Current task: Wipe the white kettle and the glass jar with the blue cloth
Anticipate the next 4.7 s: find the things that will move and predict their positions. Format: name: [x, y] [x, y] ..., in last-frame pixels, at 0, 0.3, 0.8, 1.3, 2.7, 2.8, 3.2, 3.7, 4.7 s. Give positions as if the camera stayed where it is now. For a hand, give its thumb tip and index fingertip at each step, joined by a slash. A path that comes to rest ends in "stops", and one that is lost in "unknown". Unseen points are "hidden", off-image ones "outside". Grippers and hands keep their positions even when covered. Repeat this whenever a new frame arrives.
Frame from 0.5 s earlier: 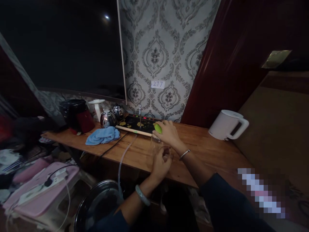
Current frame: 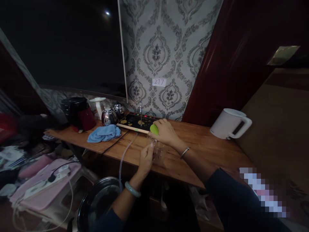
clear glass jar: [157, 148] [156, 149] [156, 147] [156, 148] [154, 145] [155, 145] [155, 144] [153, 141] [144, 134]
green round lid: [158, 130] [157, 131] [157, 130] [157, 131] hidden hidden [187, 154] stops
left hand: [153, 144]/[153, 155] [153, 145]/[152, 156] [149, 143]/[147, 155] [148, 141]/[146, 155] [145, 141]/[143, 153] [146, 141]/[144, 154] [149, 143]/[149, 154] [149, 148]/[147, 143] [141, 153]/[138, 144]

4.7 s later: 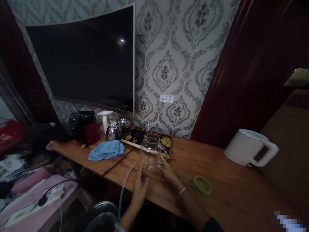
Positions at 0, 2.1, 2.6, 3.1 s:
left hand: [147, 177]/[144, 165] [141, 130]/[143, 131] [132, 134]/[134, 131] [138, 155]/[140, 148]

